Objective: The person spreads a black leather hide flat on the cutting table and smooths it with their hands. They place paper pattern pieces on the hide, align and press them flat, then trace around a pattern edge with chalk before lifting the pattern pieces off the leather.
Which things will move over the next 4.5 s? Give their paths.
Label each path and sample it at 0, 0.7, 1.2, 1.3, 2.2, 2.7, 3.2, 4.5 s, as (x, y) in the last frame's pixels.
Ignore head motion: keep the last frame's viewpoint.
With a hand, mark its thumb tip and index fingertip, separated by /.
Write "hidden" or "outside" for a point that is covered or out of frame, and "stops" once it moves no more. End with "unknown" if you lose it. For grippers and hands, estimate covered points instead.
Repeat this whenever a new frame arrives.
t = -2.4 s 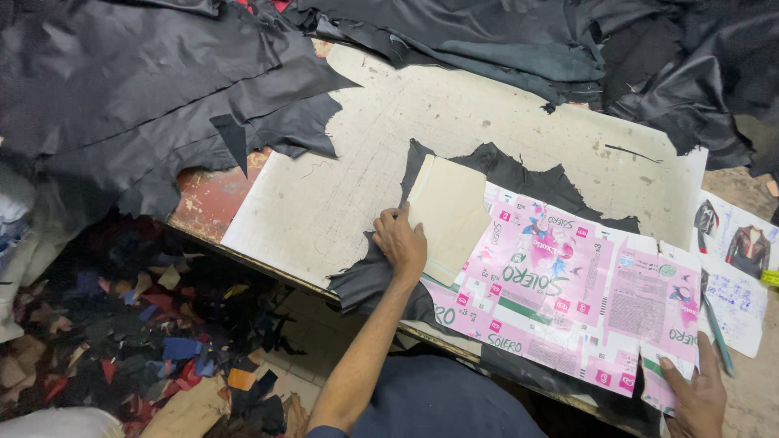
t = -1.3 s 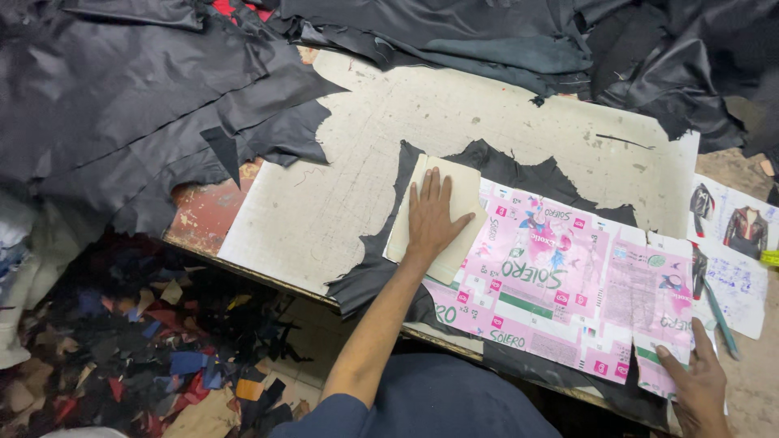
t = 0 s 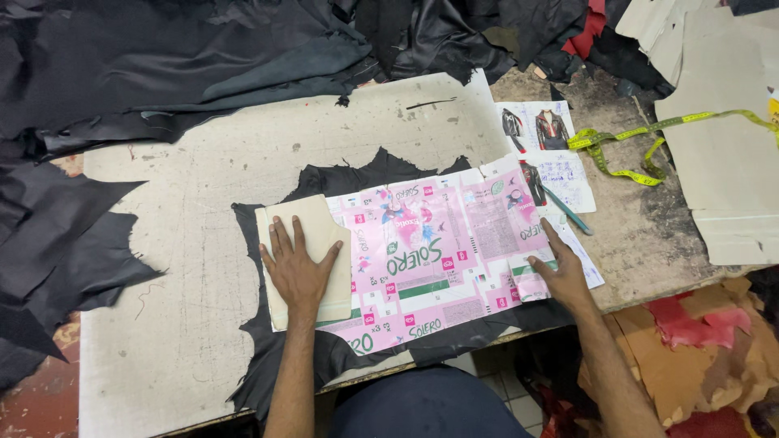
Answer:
pink printed Solero cardboard pattern with beige back: (411, 253) (399, 263) (402, 261) (402, 261) (420, 258) (421, 260) (418, 256) (411, 256)
small pale piece of chalk: hidden hidden hidden hidden (352, 242) (361, 246) (348, 243) (356, 210)
left hand: (341, 244)/(292, 219) (329, 259)/(287, 227) (331, 262)/(329, 229) (335, 259)/(331, 227) (310, 245)/(290, 213) (310, 249)/(296, 212) (312, 262)/(306, 240) (344, 275)/(294, 237)
right hand: (529, 260)/(543, 219) (556, 271)/(553, 244) (554, 227)/(559, 216) (555, 225)/(559, 215) (357, 245)/(354, 234) (364, 248)/(365, 243) (351, 245)/(352, 237) (375, 218)/(360, 208)

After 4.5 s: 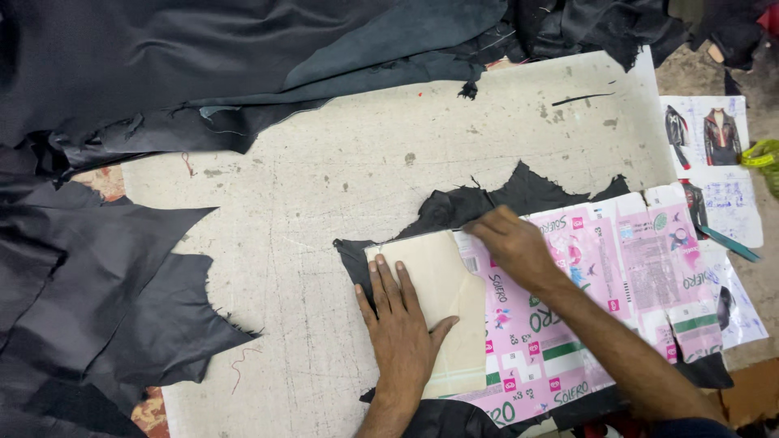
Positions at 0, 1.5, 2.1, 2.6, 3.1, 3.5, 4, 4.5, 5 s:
small pale piece of chalk: (466, 229) (601, 176) (620, 178) (680, 226) (745, 276) (745, 276) (745, 276) hidden hidden
left hand: (460, 317)/(395, 266) (435, 268)/(364, 231) (442, 267)/(371, 233) (443, 267)/(374, 236) (446, 272)/(378, 239) (446, 270)/(378, 238) (457, 269)/(388, 240) (448, 268)/(406, 236) (365, 263)/(400, 229)
right hand: (488, 239)/(471, 227) (606, 185)/(601, 172) (623, 184)/(625, 175) (712, 264)/(727, 247) (577, 309)/(613, 258) (561, 241)/(593, 188) (576, 302)/(610, 246) (480, 352)/(508, 294) (435, 347)/(469, 293)

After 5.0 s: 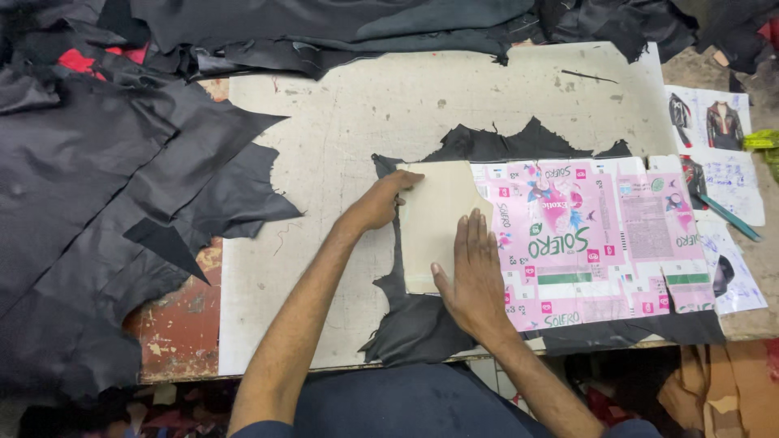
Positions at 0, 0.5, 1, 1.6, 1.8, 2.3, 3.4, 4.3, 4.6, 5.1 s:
pink printed Solero cardboard pattern with beige back: (556, 238) (556, 238) (556, 238) (556, 238) (556, 238) (556, 238) (556, 238) (550, 237) (537, 234) (539, 230)
left hand: (389, 206)/(422, 180) (427, 174)/(432, 176) (429, 183)/(427, 179) (431, 257)/(420, 188) (428, 253)/(419, 187) (410, 244)/(432, 189) (378, 223)/(411, 183) (398, 248)/(350, 234) (390, 241)/(342, 234) (399, 240)/(361, 226)
right hand: (437, 264)/(472, 219) (382, 233)/(410, 189) (361, 211)/(374, 178) (505, 283)/(553, 236) (441, 262)/(477, 225) (612, 261)/(677, 231) (578, 209)/(600, 166) (658, 275)/(667, 247) (634, 255)/(639, 232) (620, 255)/(627, 230)

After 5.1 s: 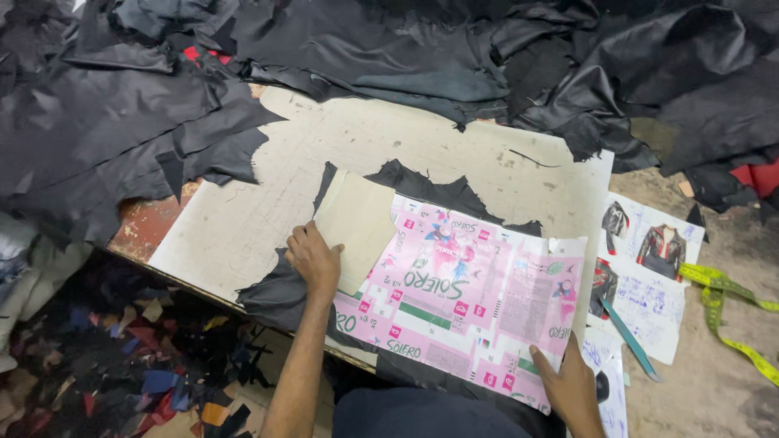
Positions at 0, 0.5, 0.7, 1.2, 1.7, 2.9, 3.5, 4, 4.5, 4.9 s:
pink printed Solero cardboard pattern with beige back: (436, 275) (434, 280) (435, 281) (434, 279) (438, 281) (449, 284) stops
left hand: (341, 248)/(310, 221) (355, 306)/(331, 238) (354, 297)/(330, 239) (326, 277)/(324, 247) (314, 273)/(321, 251) (327, 276)/(333, 255) (323, 267)/(328, 251) (303, 248)/(284, 250) (320, 273)/(286, 258) (324, 279)/(310, 264)
right hand: (535, 349)/(558, 332) (546, 361)/(587, 330) (543, 363)/(589, 322) (545, 361)/(576, 323) (547, 363)/(571, 332) (558, 362)/(580, 330) (559, 365)/(578, 335) (556, 368)/(573, 338) (554, 370)/(574, 343) (555, 370)/(581, 349)

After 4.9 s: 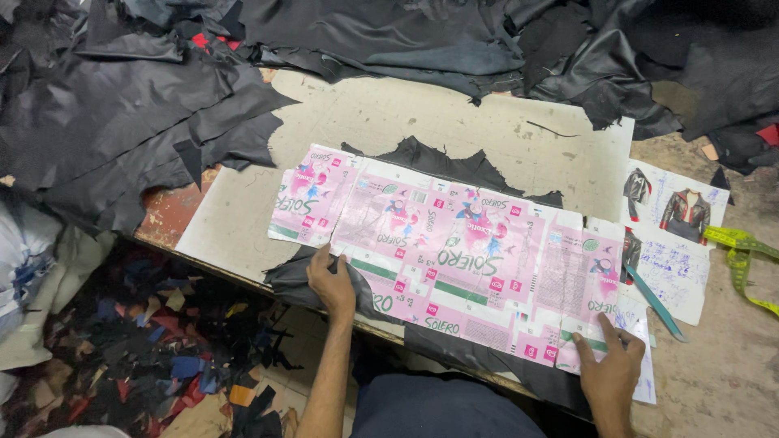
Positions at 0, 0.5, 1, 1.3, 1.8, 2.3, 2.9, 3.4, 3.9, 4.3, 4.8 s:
pink printed Solero cardboard pattern with beige back: (469, 258) (468, 257) (467, 253) (465, 256) (470, 261) (470, 261) (456, 267) (439, 280) (438, 285) (440, 272) (451, 267)
left hand: (344, 259)/(329, 244) (346, 257)/(336, 246) (379, 293)/(340, 247) (376, 298)/(344, 249) (371, 300)/(343, 252) (373, 300)/(383, 241) (527, 285)/(533, 265) (525, 288)/(522, 288) (484, 269)/(497, 276) (465, 245)/(479, 253) (476, 236)/(493, 242)
right hand: (576, 338)/(603, 317) (577, 340)/(603, 317) (576, 338)/(602, 315) (589, 344)/(619, 322) (689, 381)/(696, 356) (546, 299)/(608, 266) (593, 334)/(626, 318) (508, 349)/(512, 315) (541, 361)/(548, 334) (465, 366)/(487, 312) (474, 350)/(510, 312)

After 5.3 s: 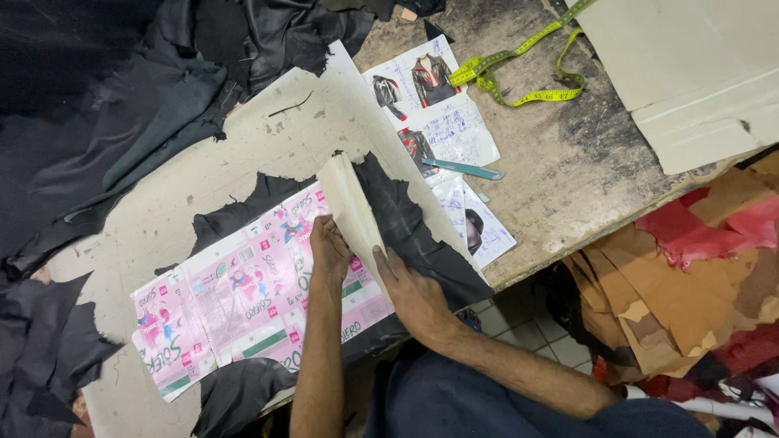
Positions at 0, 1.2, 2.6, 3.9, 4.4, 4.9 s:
pink printed Solero cardboard pattern with beige back: (329, 266) (326, 292) (326, 304) (336, 283) (337, 279) (343, 279)
left hand: (329, 212)/(346, 208) (332, 212)/(338, 211) (315, 232)/(324, 210) (335, 210)/(336, 194) (338, 208)/(340, 195) (355, 199)/(353, 196)
right hand: (400, 286)/(382, 246) (395, 319)/(377, 296) (383, 345)/(375, 329) (405, 314)/(404, 298) (412, 310)/(411, 287) (423, 298)/(424, 266)

